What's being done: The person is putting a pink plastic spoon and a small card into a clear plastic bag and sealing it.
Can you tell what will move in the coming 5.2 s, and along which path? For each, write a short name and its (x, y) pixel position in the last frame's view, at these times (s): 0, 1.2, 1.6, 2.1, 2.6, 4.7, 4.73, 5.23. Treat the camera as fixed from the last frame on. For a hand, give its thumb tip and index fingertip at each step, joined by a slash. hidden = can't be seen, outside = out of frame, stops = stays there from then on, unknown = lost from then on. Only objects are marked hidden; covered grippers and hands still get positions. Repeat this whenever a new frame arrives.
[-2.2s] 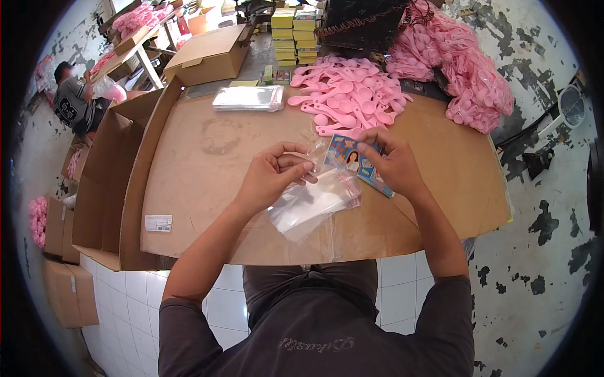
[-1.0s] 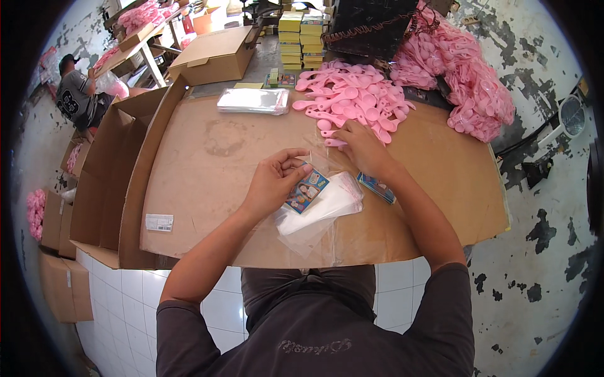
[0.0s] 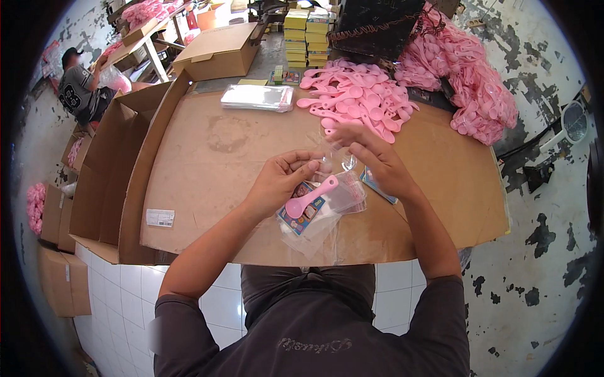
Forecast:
blue picture card with green back: (301, 209) (337, 202) (327, 188) (337, 179) (336, 191) (122, 107) (118, 113) hidden
clear plastic bag: (311, 195) (338, 192) (328, 179) (337, 172) (336, 184) (124, 112) (120, 117) hidden
pink plastic spoon: (311, 197) hidden hidden (330, 161) (329, 170) (131, 130) (127, 129) hidden
blue picture card with green back: (377, 188) (377, 188) (377, 188) (377, 188) (377, 188) (386, 178) stops
left hand: (314, 163)/(322, 157) (342, 175)/(346, 141) (328, 162)/(331, 144) (329, 153)/(332, 150) (322, 160)/(328, 153) (188, 147)/(195, 131) (210, 151)/(216, 135) (316, 186)/(311, 177)
right hand: (344, 153)/(334, 143) (353, 152)/(355, 137) (427, 145)/(424, 151) (412, 154)/(411, 136) (352, 162)/(347, 155) (384, 175)/(384, 163) (384, 176)/(386, 163) (388, 170)/(389, 159)

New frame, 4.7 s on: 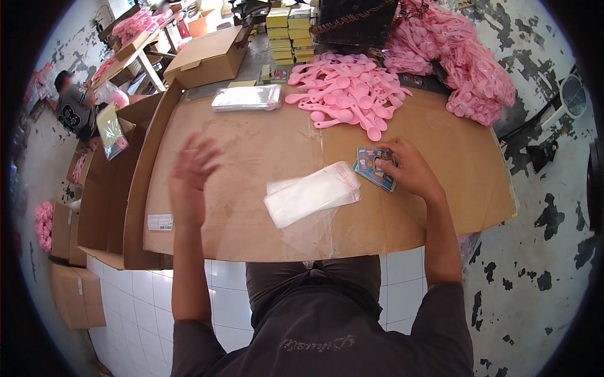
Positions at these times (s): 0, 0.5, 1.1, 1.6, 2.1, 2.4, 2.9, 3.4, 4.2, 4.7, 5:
blue picture card with green back: (375, 166) (376, 161) (346, 154) (339, 164) (335, 163) (337, 165) (339, 162) (333, 170) (313, 189) (302, 192) (306, 198)
pink plastic spoon: (369, 125) (369, 125) (369, 125) (369, 125) (369, 125) (369, 125) (369, 125) (369, 125) (369, 125) (365, 119) (342, 132)
left hand: (199, 155)/(204, 140) (309, 181)/(303, 172) (317, 173)/(315, 149) (318, 176)/(317, 145) (319, 178)/(319, 149) (318, 179)/(319, 151) (318, 184)/(319, 153) (319, 185)/(321, 156) (320, 185)/(319, 159) (313, 167)/(315, 151) (318, 174)/(319, 159)
right hand: (377, 165)/(378, 151) (381, 158)/(382, 147) (360, 150)/(356, 137) (354, 157)/(347, 145) (345, 160)/(339, 151) (348, 164)/(342, 158) (345, 158)/(339, 150) (340, 169)/(333, 161) (334, 174)/(329, 166) (365, 126)/(363, 105) (343, 136)/(347, 100)

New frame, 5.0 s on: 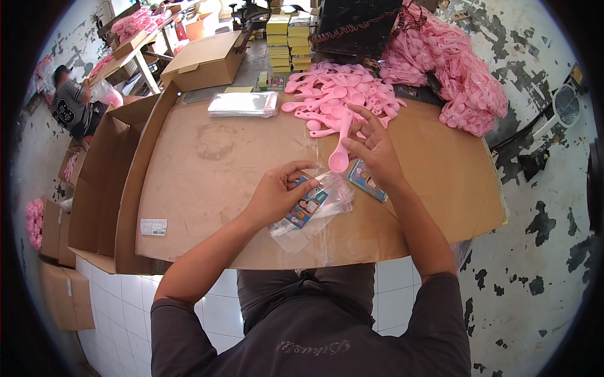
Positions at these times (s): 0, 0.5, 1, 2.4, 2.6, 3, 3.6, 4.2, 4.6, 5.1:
blue picture card with green back: (307, 205) (306, 207) (308, 208) (321, 207) (317, 204) (302, 182) (312, 185) (317, 181) (318, 186) (321, 182)
clear plastic bag: (310, 201) (310, 201) (310, 201) (321, 197) (319, 195) (303, 174) (312, 179) (317, 174) stops
pink plastic spoon: (343, 141) (329, 161) (306, 191) hidden hidden (307, 157) (316, 158) (329, 151) stops
left hand: (315, 182)/(316, 167) (314, 180)/(318, 172) (311, 178)/(317, 175) (332, 180)/(331, 153) (328, 182)/(329, 158) (304, 156)/(307, 150) (306, 162)/(307, 150) (302, 162)/(304, 155) (304, 154)/(304, 142) (293, 149)/(296, 135)
right hand: (342, 145)/(346, 110) (337, 155)/(341, 140) (332, 172)/(328, 163) (335, 157)/(334, 145) (347, 146)/(349, 136) (446, 135)/(446, 127) (328, 173)/(322, 160) (334, 160)/(329, 155) (331, 163)/(326, 158) (336, 159)/(330, 153)

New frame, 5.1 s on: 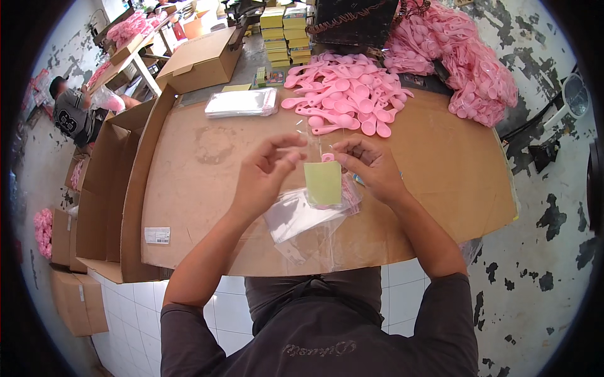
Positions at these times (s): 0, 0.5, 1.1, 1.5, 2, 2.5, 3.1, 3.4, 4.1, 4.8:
blue picture card with green back: (324, 183) (323, 183) (321, 189) (322, 190) (318, 179) (106, 164) hidden hidden hidden hidden
clear plastic bag: (323, 174) (323, 176) (321, 187) (322, 188) (318, 178) (106, 164) hidden hidden hidden hidden
blue picture card with green back: hidden hidden hidden hidden hidden (381, 175) (366, 159) (351, 170) (356, 175) (317, 196)
left hand: (291, 151)/(295, 134) (304, 164)/(308, 154) (295, 169)/(303, 160) (303, 168)/(307, 160) (303, 170)/(304, 155) (226, 175)/(232, 156) (313, 186)/(309, 175) (316, 182)/(308, 156) (321, 189)/(314, 158) (320, 181)/(315, 155)
right hand: (339, 158)/(333, 152) (341, 160)/(336, 153) (344, 167)/(335, 163) (340, 168)/(332, 161) (337, 174)/(326, 150) (389, 170)/(389, 156) (375, 159)/(369, 149) (364, 164)/(356, 152) (363, 167)/(355, 155) (339, 181)/(335, 166)

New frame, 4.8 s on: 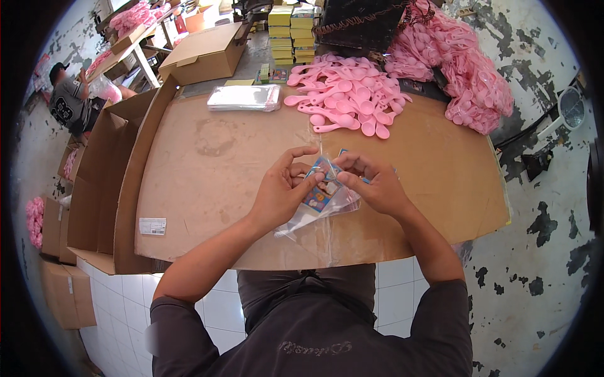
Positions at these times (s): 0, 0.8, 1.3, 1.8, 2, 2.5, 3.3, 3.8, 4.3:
blue picture card with green back: (321, 188) (309, 204) (313, 203) (313, 207) (313, 208) (309, 213) (343, 172) (326, 199) (322, 210)
clear plastic bag: (314, 196) (309, 196) (315, 198) (316, 202) (316, 202) (312, 204) (346, 159) (326, 186) (324, 199)
pink plastic spoon: hidden (393, 112) (352, 138) (351, 146) (353, 144) (332, 163) (345, 166) (323, 172) hidden
left hand: (320, 177)/(316, 151) (317, 175)/(316, 156) (321, 178)/(319, 154) (321, 182)/(320, 157) (321, 181)/(320, 155) (320, 176)/(321, 155) (316, 171)/(319, 137) (327, 162)/(329, 128) (329, 170)/(332, 146)
right hand: (339, 177)/(335, 163) (391, 117)/(391, 103) (353, 146)/(356, 112) (354, 142)/(364, 118) (361, 134)/(371, 115) (345, 152)/(349, 131) (358, 141)/(356, 134) (345, 138)/(346, 127) (340, 143)/(341, 132)

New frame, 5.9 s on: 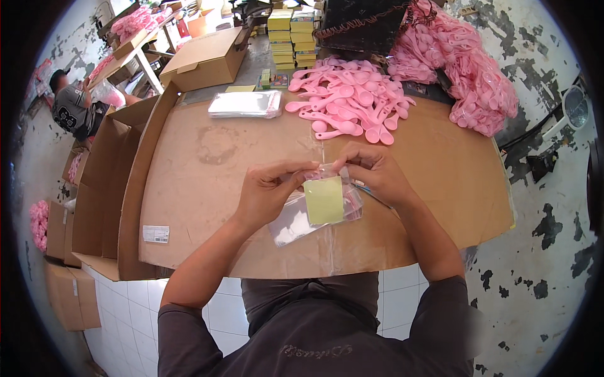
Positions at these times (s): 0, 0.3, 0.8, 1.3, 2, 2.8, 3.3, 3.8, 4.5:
blue picture card with green back: (325, 200) (326, 202) (326, 194) (123, 135) hidden hidden hidden hidden hidden
clear plastic bag: (324, 193) (325, 196) (326, 189) (124, 130) hidden hidden hidden hidden hidden
pink plastic spoon: (312, 176) (313, 178) (315, 167) (126, 117) hidden hidden hidden hidden hidden
blue picture card with green back: (361, 181) (361, 181) (361, 181) (361, 181) (368, 170) (358, 205) (352, 175) (347, 184) (312, 201)
clear plastic bag: hidden hidden hidden (312, 208) (315, 207) (310, 205) (302, 162) (307, 206) (311, 197)
left hand: (305, 173)/(311, 161) (304, 173)/(313, 164) (308, 170)/(314, 155) (141, 161)/(164, 134) (317, 189)/(312, 182) (313, 182)/(318, 157) (294, 166)/(297, 137) (319, 189)/(318, 156) (317, 182)/(320, 162)
right hand: (340, 170)/(335, 168) (347, 170)/(339, 170) (342, 181)/(334, 156) (378, 169)/(378, 152) (377, 166)/(375, 162) (366, 191)/(361, 187) (363, 173)/(358, 169) (359, 171)/(353, 156) (388, 134)/(391, 133)

